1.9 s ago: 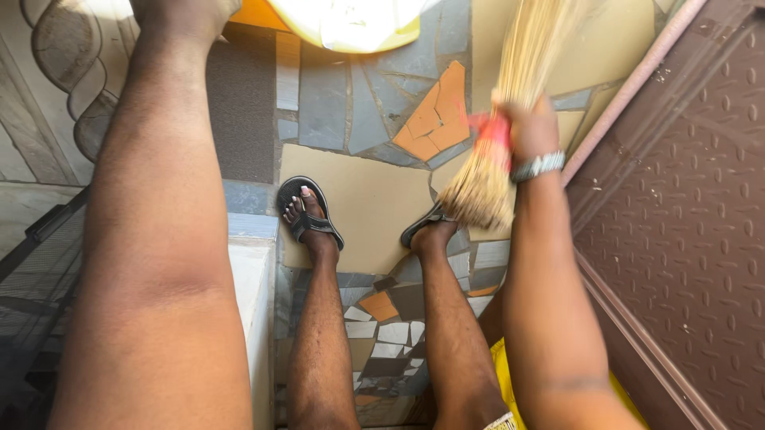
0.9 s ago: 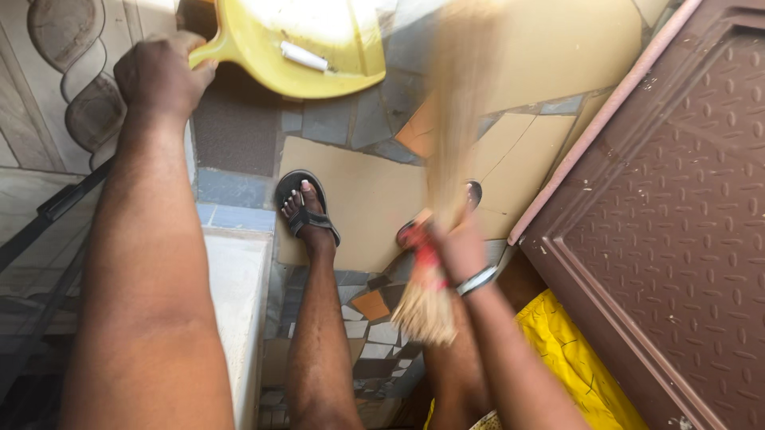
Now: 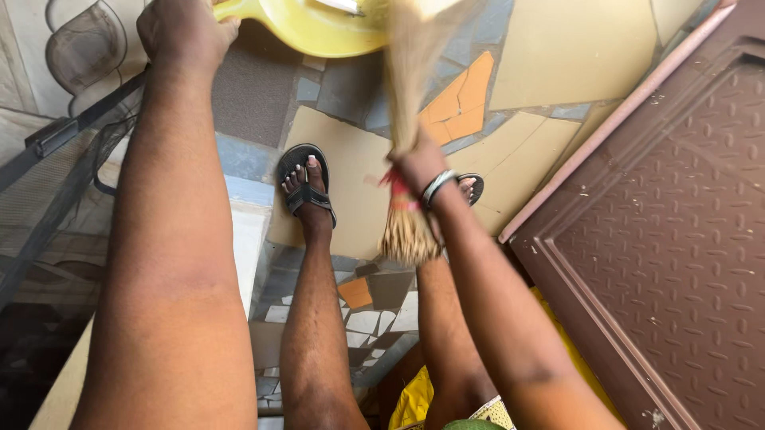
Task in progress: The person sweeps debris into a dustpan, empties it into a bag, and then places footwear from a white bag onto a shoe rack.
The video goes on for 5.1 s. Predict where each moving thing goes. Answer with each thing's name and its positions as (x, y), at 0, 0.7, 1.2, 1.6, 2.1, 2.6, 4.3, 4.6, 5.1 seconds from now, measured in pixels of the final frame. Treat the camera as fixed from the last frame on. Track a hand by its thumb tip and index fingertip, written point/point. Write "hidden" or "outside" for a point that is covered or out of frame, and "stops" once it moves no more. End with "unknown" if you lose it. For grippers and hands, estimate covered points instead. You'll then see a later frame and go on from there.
straw hand broom with red binding: (409, 113) (242, 29) (387, 138) (361, 180) (354, 233) (370, 151) (409, 102) (441, 87) (466, 199)
yellow plastic dustpan: (325, 18) (287, 102) (276, 80) (267, 85) (264, 91) (263, 89) (310, 56) (320, 36) (346, 101)
left hand: (240, 34)/(226, 8) (298, 195)/(283, 185) (264, 174)/(248, 161) (259, 175)/(245, 164) (230, 169)/(217, 159) (227, 165)/(211, 152) (230, 81)/(215, 57) (212, 57)/(201, 42) (343, 196)/(325, 184)
right hand: (396, 159)/(411, 132) (277, 89)/(250, 24) (432, 195)/(438, 145) (399, 241)/(403, 206) (368, 292)/(371, 259) (395, 213)/(402, 177) (421, 46)/(434, 12) (427, 135)/(441, 101) (484, 279)/(491, 184)

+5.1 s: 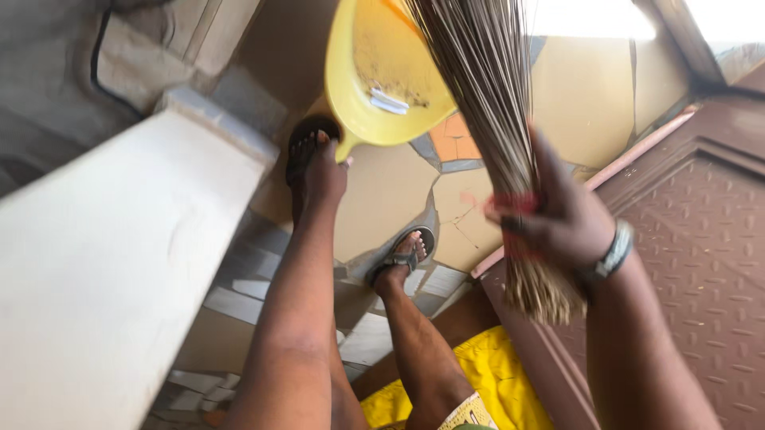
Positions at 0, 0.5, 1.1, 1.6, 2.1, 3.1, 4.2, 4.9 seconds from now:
straw hand broom with red binding: (502, 131) (435, 127) (433, 195) (462, 163) (354, 214) (364, 312) (389, 192) (468, 316)
yellow plastic dustpan: (382, 72) (339, 202) (334, 190) (325, 231) (277, 252) (315, 229) (314, 224) (359, 228)
left hand: (348, 162)/(335, 145) (336, 276)/(324, 267) (328, 267)/(316, 256) (313, 304)/(305, 294) (259, 320)/(250, 310) (287, 288)/(279, 277) (314, 296)/(305, 289) (331, 308)/(319, 296)
right hand: (499, 214)/(525, 125) (401, 164)/(399, 120) (435, 265)/(435, 257) (436, 219)/(449, 170) (363, 291)/(368, 270) (368, 366)/(371, 344) (375, 258)/(386, 229) (457, 411)/(472, 364)

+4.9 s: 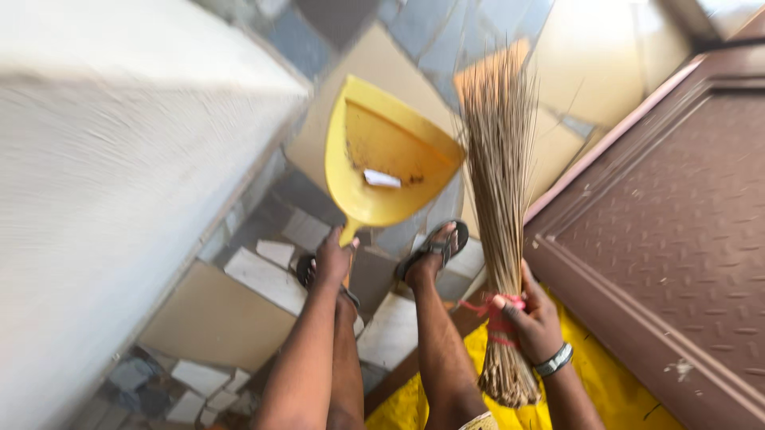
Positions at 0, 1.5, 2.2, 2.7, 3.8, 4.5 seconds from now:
straw hand broom with red binding: (502, 221) hidden outside stops
yellow plastic dustpan: (388, 155) outside outside outside outside outside
left hand: (356, 240)/(345, 229) outside outside outside outside outside

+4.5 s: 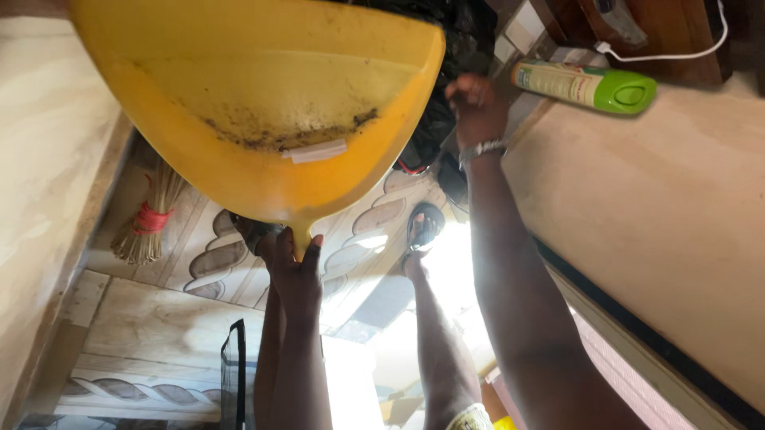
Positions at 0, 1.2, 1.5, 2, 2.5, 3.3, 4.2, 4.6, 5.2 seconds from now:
yellow plastic dustpan: (269, 102) (397, 105) (426, 99) (438, 122) (489, 176) (450, 74) outside (515, 9) (107, 214)
black plastic bag: (454, 60) (441, 103) (388, 79) (398, 57) (473, 135) (293, 162) (425, 173) (406, 108) (406, 108)
left hand: (320, 240)/(295, 225) (386, 228)/(373, 202) (419, 234)/(409, 194) (454, 102)/(438, 85) (516, 170)/(510, 166) (220, 249)/(240, 230) (557, 335)/(512, 313) outside unknown
right hand: (454, 87)/(458, 78) (508, 144)/(512, 132) (453, 192)/(479, 158) (492, 201)/(497, 199) (532, 237)/(533, 237) (701, 309)/(684, 273) unknown

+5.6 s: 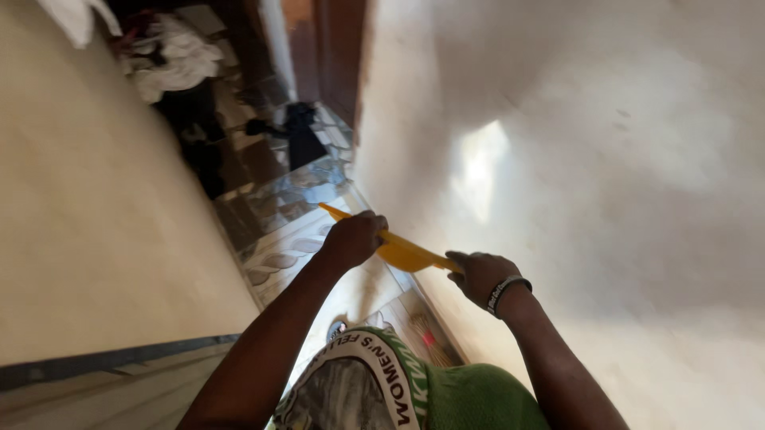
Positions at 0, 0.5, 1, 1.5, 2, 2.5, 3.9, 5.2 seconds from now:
straw hand broom with red binding: (426, 337) (426, 337) (426, 337) (426, 337) (426, 337) (426, 337) (426, 337) (409, 336)
yellow plastic dustpan: (400, 248) (332, 133) (300, 80) (236, 26) (139, 14) (139, 14) hidden hidden
left hand: (385, 244)/(383, 237) (262, 132)/(246, 113) (263, 19)/(256, 12) outside outside outside (404, 301)/(416, 301) (402, 324)/(428, 318)
right hand: (451, 279)/(451, 257) (344, 83)/(348, 81) outside outside outside outside (383, 341)/(385, 345) (402, 328)/(405, 339)

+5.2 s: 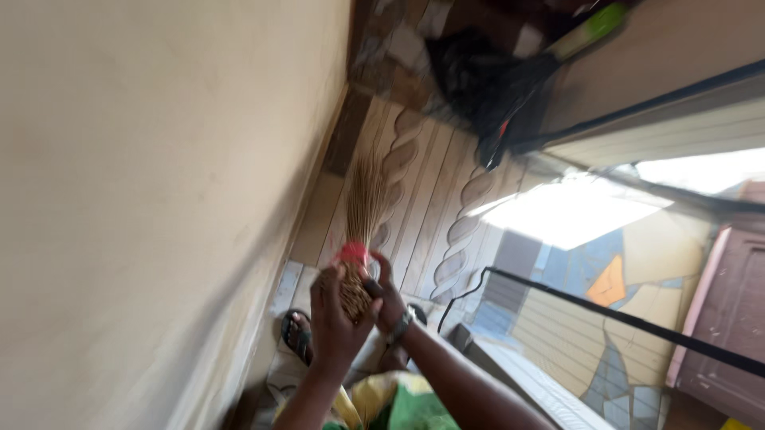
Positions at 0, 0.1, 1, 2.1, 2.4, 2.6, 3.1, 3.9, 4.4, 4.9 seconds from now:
straw hand broom with red binding: (359, 233) (381, 266) outside hidden hidden outside outside outside outside hidden
left hand: (380, 303)/(338, 267) (394, 329)/(365, 289) unknown
right hand: (368, 271)/(373, 247) (389, 291)/(390, 257) outside unknown

